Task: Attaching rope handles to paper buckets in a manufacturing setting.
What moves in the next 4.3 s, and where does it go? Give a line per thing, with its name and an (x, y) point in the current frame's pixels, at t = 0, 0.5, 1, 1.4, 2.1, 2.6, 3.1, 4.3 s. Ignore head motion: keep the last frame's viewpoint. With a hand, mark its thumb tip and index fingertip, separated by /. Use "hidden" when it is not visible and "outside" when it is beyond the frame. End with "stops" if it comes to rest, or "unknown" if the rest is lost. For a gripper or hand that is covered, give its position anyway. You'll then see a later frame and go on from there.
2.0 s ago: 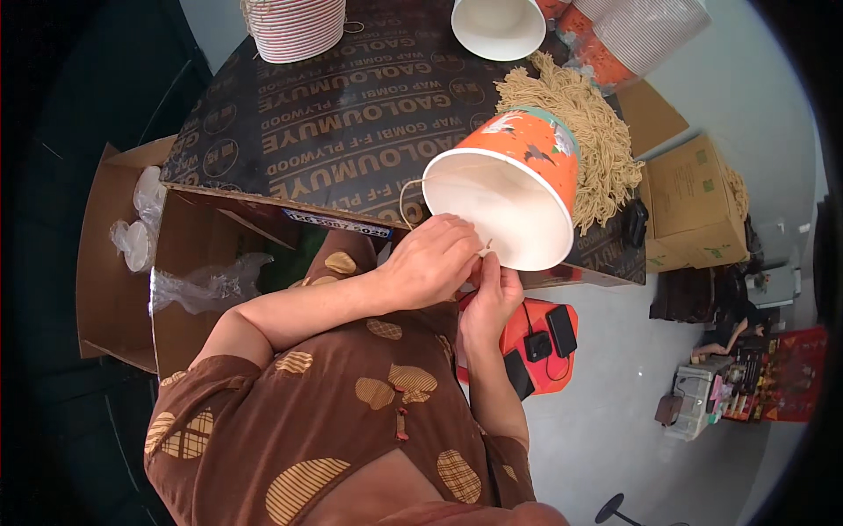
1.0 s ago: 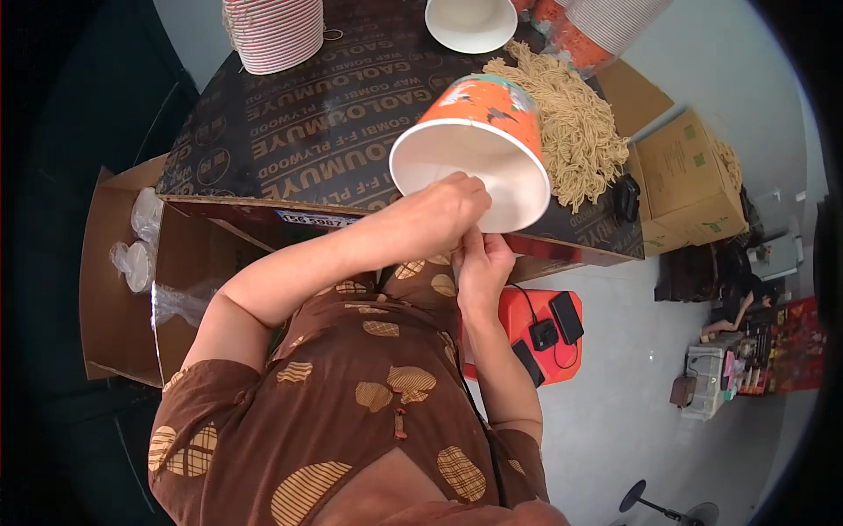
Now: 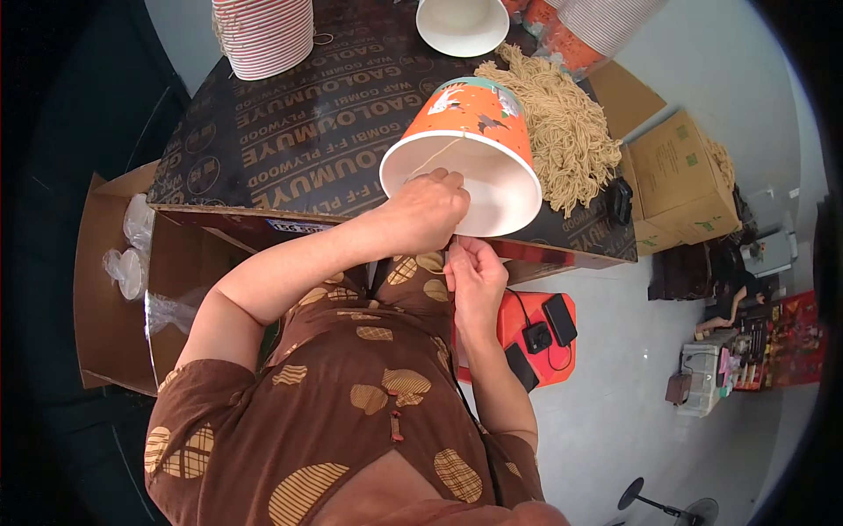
right hand: (456, 243)/(449, 245) (460, 238)/(463, 233) (460, 232)/(467, 229) (463, 225)/(468, 224) (449, 236)/(459, 239) (464, 234)/(461, 240) (465, 226)/(468, 236) (471, 231)/(467, 217)

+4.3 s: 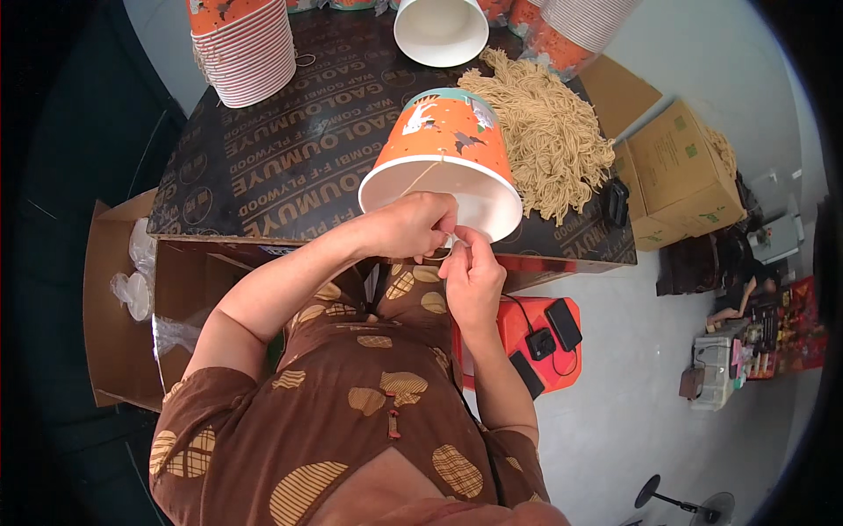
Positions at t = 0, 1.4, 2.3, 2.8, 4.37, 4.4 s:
orange printed paper bucket: (441, 167) (445, 166) (433, 166) (434, 164) (424, 162) (424, 163)
tan rope handle: (403, 193) (414, 190) (400, 189) (395, 191) (375, 207) (376, 206)
left hand: (442, 237)/(439, 235) (437, 235)/(437, 236) (430, 240)/(431, 240) (427, 242)/(432, 235) (416, 246)/(417, 234) (415, 246)/(417, 234)
right hand: (461, 246)/(455, 232) (446, 247)/(449, 247) (435, 255)/(441, 250) (449, 248)/(453, 234) stops

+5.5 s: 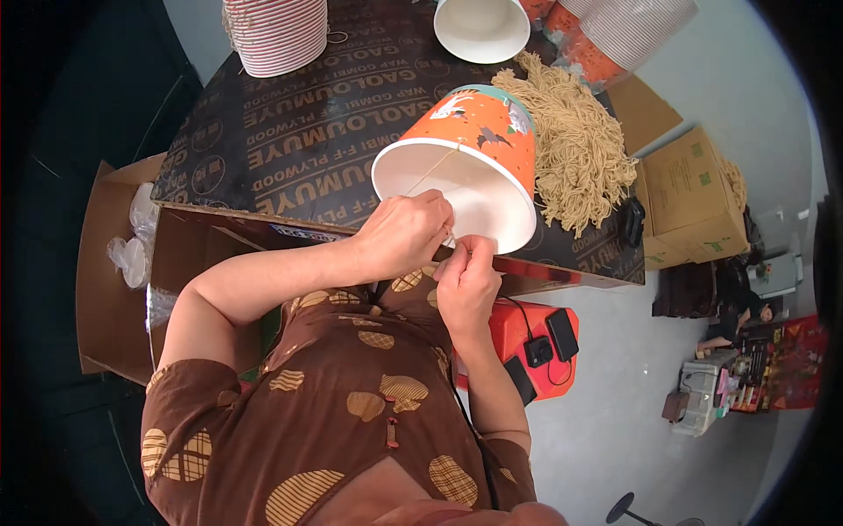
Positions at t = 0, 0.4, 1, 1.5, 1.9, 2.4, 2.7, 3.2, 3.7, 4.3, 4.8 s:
orange printed paper bucket: (461, 166) (454, 166) (458, 163) (470, 161) (476, 160) (480, 161) (490, 163) (482, 162) stops
tan rope handle: (410, 191) (409, 181) (411, 171) (436, 188) (438, 218) (451, 213) (424, 222) (428, 228) (479, 225) (485, 206) (508, 199)
left hand: (440, 227)/(438, 223) (438, 220)/(433, 218) (441, 209)/(435, 208) (432, 227)/(434, 236) (393, 213)/(384, 212) (433, 244)/(433, 249) (393, 244)/(384, 268) (384, 271)/(401, 273) (459, 261)/(460, 263) (449, 220)/(456, 212) (497, 211)/(489, 203)

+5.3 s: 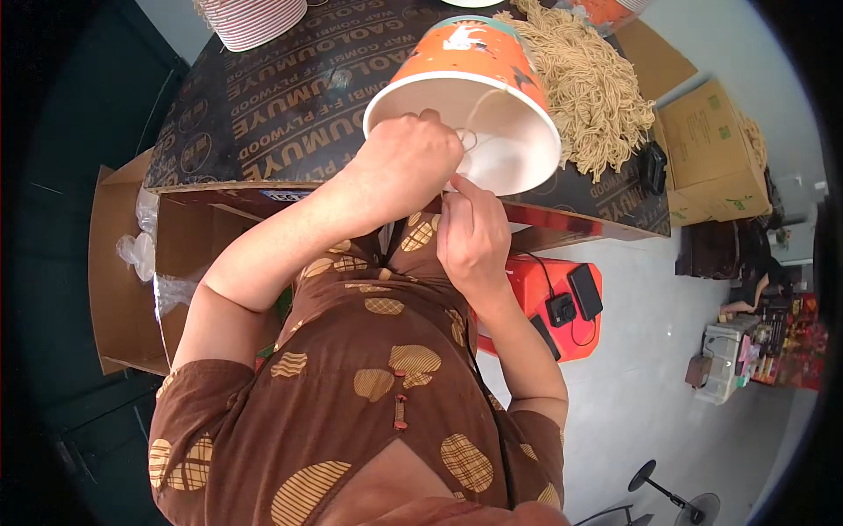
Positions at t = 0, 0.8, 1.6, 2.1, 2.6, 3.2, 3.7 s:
tan rope handle: (469, 131) (459, 128) (455, 136) (456, 137) (462, 150) (464, 150) (469, 150)
left hand: (426, 155)/(431, 144) (432, 158)/(423, 155) (446, 161)/(439, 166) (449, 162)/(453, 165) (453, 176)/(462, 181) (452, 172)/(458, 176) (454, 180)/(454, 187)
right hand: (452, 202)/(454, 197) (442, 203)/(447, 199) (446, 201)/(449, 197) (454, 203)/(455, 198) (460, 210)/(465, 204) (462, 208)/(468, 203) (466, 198)/(472, 193)

